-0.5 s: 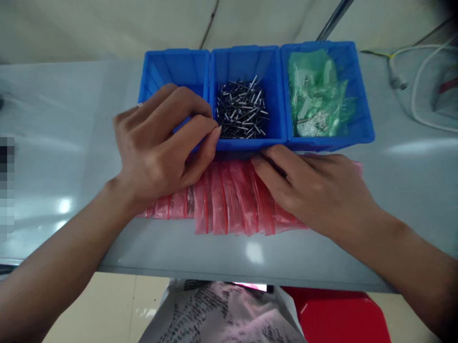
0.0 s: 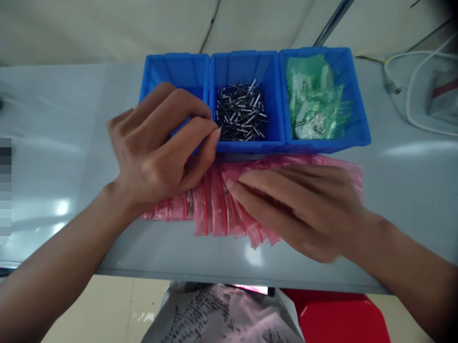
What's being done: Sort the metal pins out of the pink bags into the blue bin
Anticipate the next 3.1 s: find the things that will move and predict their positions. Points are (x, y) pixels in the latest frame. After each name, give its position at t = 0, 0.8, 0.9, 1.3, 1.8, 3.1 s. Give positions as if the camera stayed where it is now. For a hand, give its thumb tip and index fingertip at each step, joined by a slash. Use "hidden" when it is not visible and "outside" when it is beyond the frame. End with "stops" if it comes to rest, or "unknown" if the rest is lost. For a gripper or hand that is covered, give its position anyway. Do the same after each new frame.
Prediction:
small metal pin: hidden (245, 157) (247, 155) (252, 152) (256, 96) hidden
small metal pin: hidden (226, 179) (226, 179) (226, 179) (226, 179) (254, 152)
left hand: (207, 140)/(208, 136) (211, 158)/(259, 138) (215, 158)/(250, 142) (215, 155)/(238, 153) (199, 147)/(219, 145) (233, 183)/(242, 154)
right hand: (261, 194)/(235, 183) (257, 164)/(239, 151) (265, 157)/(249, 138) (264, 155)/(263, 148) (307, 124)/(297, 69) (274, 149)/(254, 147)

